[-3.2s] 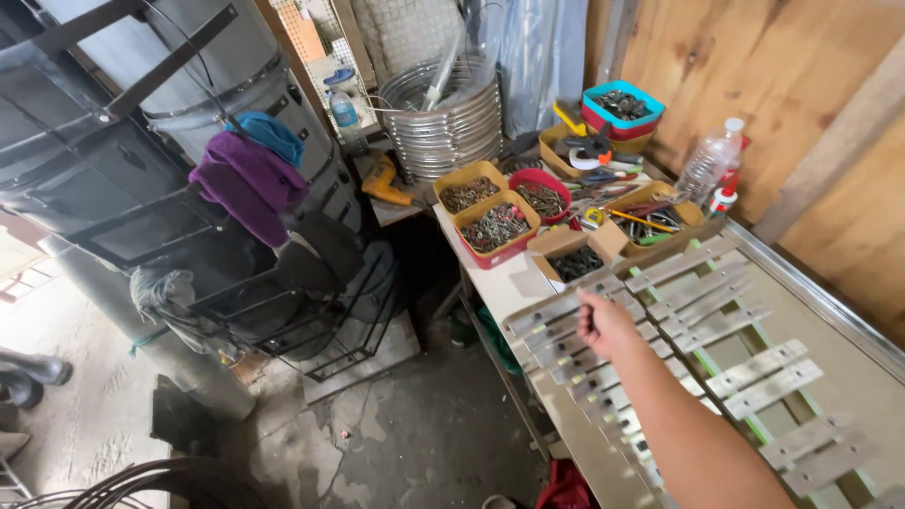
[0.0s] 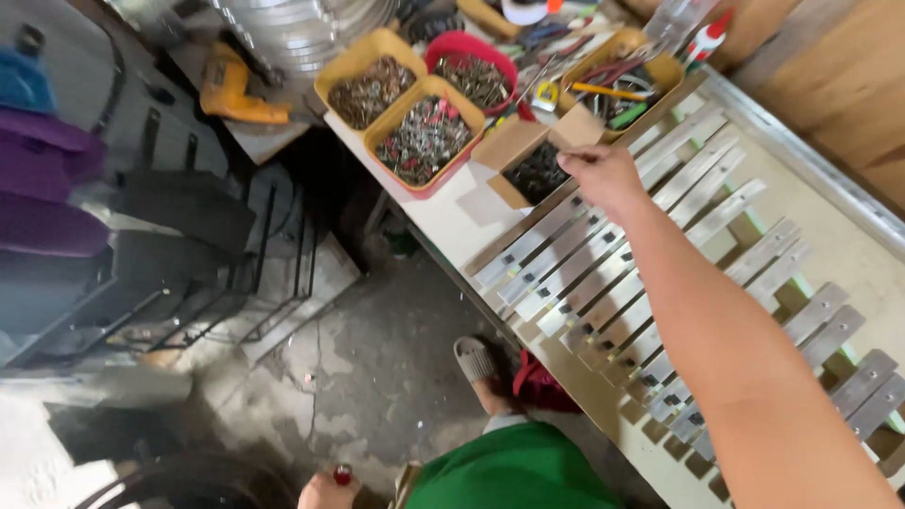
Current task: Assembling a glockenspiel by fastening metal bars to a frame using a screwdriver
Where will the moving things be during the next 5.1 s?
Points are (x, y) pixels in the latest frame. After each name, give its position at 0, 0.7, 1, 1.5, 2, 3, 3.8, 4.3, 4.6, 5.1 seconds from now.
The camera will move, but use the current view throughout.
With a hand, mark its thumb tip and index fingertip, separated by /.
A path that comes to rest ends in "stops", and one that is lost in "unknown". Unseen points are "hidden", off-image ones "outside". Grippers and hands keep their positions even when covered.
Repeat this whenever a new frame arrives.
red-handled screwdriver: (342, 475) (346, 497) (350, 489) (345, 477) (341, 504) outside outside outside outside (831, 507)
handful of black screws: hidden hidden hidden (542, 155) hidden hidden hidden outside (831, 487) (847, 435)
left hand: (355, 480)/(345, 481) (358, 496)/(355, 503) (362, 490)/(359, 499) (357, 479)/(347, 489) (358, 503)/(345, 508) outside outside outside outside outside/(831, 480)
right hand: (563, 160)/(559, 165) (535, 166)/(533, 162) (532, 167)/(538, 168) (539, 160)/(543, 162) (517, 137)/(524, 144) (685, 462)/(666, 471) (803, 484)/(768, 442) (832, 503)/(793, 472) (830, 480)/(796, 454) (840, 420)/(815, 421)

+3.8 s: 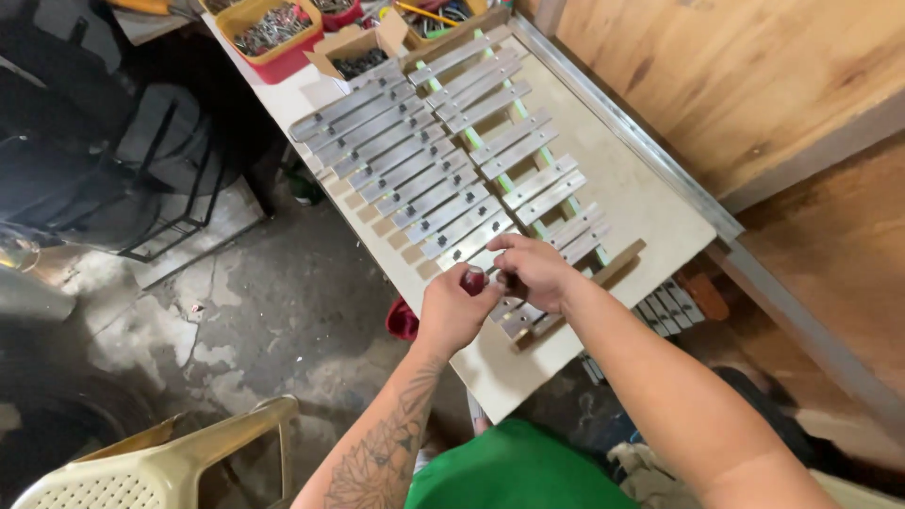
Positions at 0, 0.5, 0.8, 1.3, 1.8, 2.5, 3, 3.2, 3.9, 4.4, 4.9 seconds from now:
red-handled screwdriver: (474, 281) (512, 305) (517, 292) (497, 259) (487, 292) (468, 286) (447, 308) stops
handful of black screws: hidden (534, 305) (533, 280) (540, 231) (533, 240) (533, 213) (558, 200) (558, 201) (518, 263) (511, 269) (508, 270)
black screw: hidden hidden hidden hidden (502, 267) (512, 224) (537, 208) (537, 209) (499, 280) (492, 285) (491, 284)
left hand: (497, 292)/(483, 287) (526, 314)/(515, 311) (516, 296)/(512, 291) (519, 264)/(505, 244) (507, 285)/(491, 276) (494, 282)/(474, 279) (475, 307)/(463, 307) stops
right hand: (501, 265)/(489, 244) (532, 293)/(514, 278) (527, 269)/(511, 257) (531, 214)/(517, 219) (520, 253)/(509, 249) (515, 237)/(505, 221) (537, 217)/(530, 203) (537, 218)/(529, 205) (512, 277)/(497, 273) (505, 280)/(492, 279) (504, 279)/(490, 280)

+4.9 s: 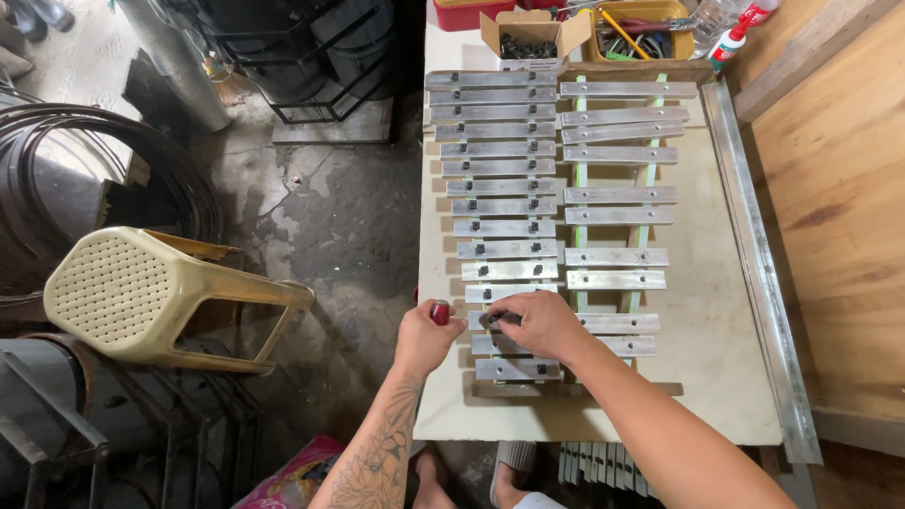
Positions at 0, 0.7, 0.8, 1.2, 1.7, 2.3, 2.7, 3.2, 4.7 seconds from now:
red-handled screwdriver: (440, 312) (438, 304) (457, 301) (471, 284) (499, 290) (511, 284) hidden hidden hidden
left hand: (463, 329)/(452, 318) (460, 287)/(475, 304) (477, 285)/(491, 301) (486, 270)/(501, 285) (531, 274)/(512, 270) (529, 302)/(502, 290) (523, 306)/(504, 300) (513, 296)/(497, 294) (501, 296)/(493, 299)
right hand: (502, 324)/(489, 315) (495, 326)/(489, 316) (494, 326)/(490, 318) (492, 328)/(494, 318) (495, 330)/(498, 323) (517, 316)/(508, 325) (512, 317)/(520, 322) stops

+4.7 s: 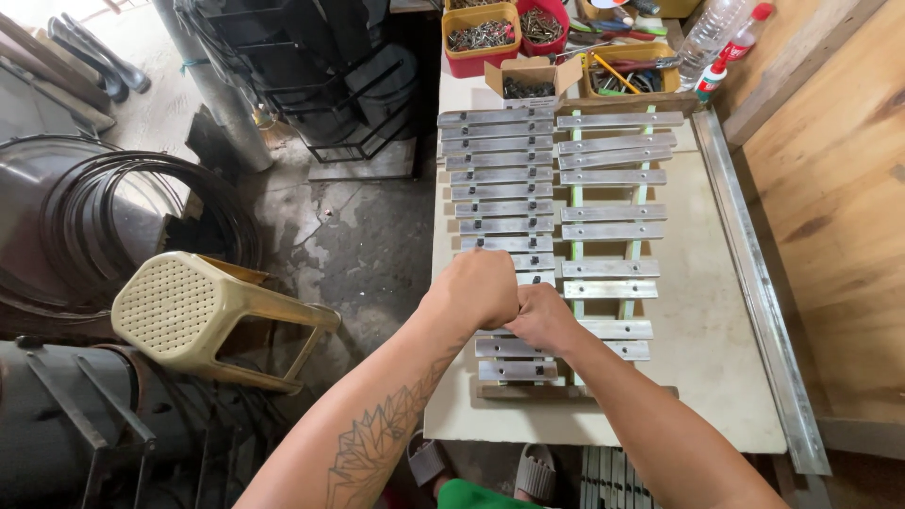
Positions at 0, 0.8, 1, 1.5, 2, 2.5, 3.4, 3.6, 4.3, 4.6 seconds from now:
left hand: (500, 295)/(495, 300) (501, 299)/(493, 301) (500, 299)/(497, 301) (500, 314)/(498, 301) (511, 304)/(506, 302) (504, 297)/(494, 297) (503, 295)/(496, 295) (503, 297)/(500, 296) (506, 297)/(497, 302) (512, 293)/(507, 296)
right hand: (501, 319)/(520, 326) (500, 327)/(507, 330) (507, 324)/(515, 330) (490, 324)/(500, 321) (503, 324)/(505, 325) (495, 321)/(494, 319) (487, 322)/(493, 315) (492, 320)/(498, 318) (494, 317)/(493, 309) (502, 322)/(503, 323)

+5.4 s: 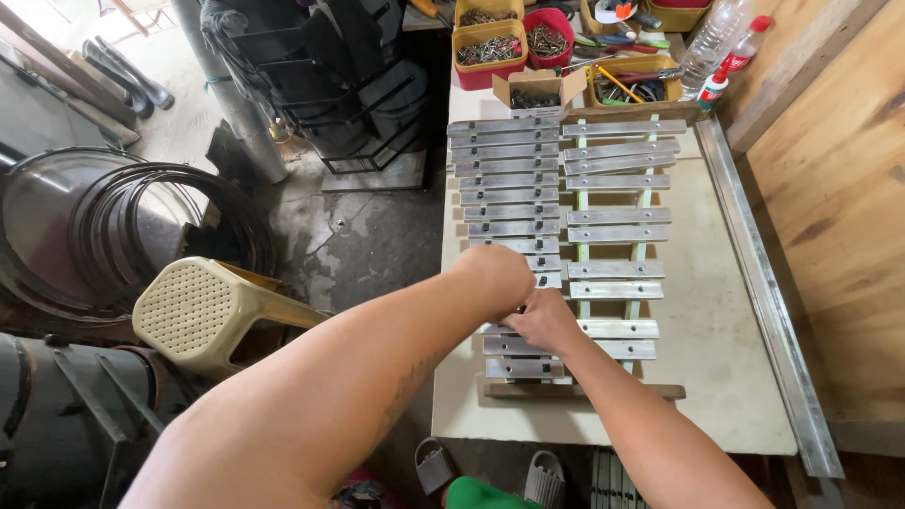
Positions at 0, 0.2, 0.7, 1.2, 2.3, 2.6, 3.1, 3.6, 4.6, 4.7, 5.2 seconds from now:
red-handled screwdriver: (491, 301) (490, 301) hidden hidden hidden (503, 299) hidden hidden (461, 305) stops
left hand: (506, 298)/(502, 299) (503, 300)/(495, 303) (507, 298)/(497, 293) (501, 282)/(496, 291) (518, 280)/(514, 280) (511, 294)/(509, 296) (514, 290)/(507, 296) (516, 294)/(508, 302) (469, 333)/(467, 336) stops
right hand: (500, 314)/(511, 324) (492, 323)/(503, 324) (498, 314)/(502, 317) (499, 317)/(506, 318) (508, 324)/(523, 325) (492, 315)/(508, 319) (502, 321)/(520, 322) (515, 319)/(518, 323) (570, 279)/(566, 321) stops

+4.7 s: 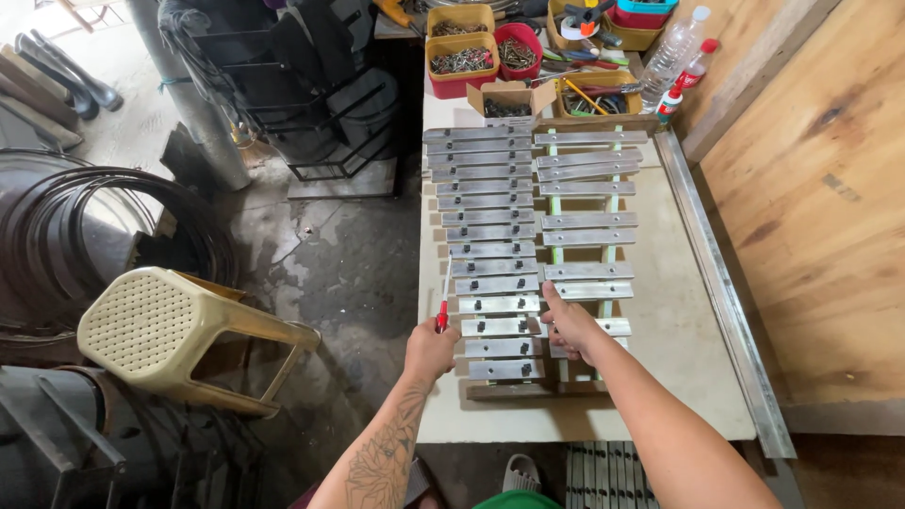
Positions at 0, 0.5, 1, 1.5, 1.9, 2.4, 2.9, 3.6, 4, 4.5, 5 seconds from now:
red-handled screwdriver: (443, 310) (448, 308) (422, 315) (493, 394) (525, 433) (532, 436) (480, 453) (442, 442) (439, 390) (476, 341) (488, 343)
handful of black screws: hidden hidden (558, 334) (522, 430) hidden hidden hidden hidden hidden (551, 438) hidden
black screw: hidden hidden hidden hidden hidden (594, 402) (542, 431) (489, 405) (484, 347) (521, 306) (541, 313)
left hand: (451, 337)/(450, 340) (453, 338)/(453, 341) (436, 345)/(435, 349) (505, 421)/(493, 421) (511, 462)/(508, 438) (525, 460)/(517, 452) (469, 483)/(455, 469) (439, 474)/(433, 470) (442, 414)/(436, 413) (466, 356)/(460, 363) (476, 357)/(475, 356)
right hand: (548, 281)/(545, 324) (550, 283)/(544, 324) (558, 319)/(542, 310) (510, 419)/(490, 403) (516, 449)/(501, 433) (537, 437)/(532, 429) (463, 450)/(467, 459) (458, 454)/(460, 470) (466, 435)/(468, 446) (526, 441)/(527, 449) (560, 370)/(542, 356)

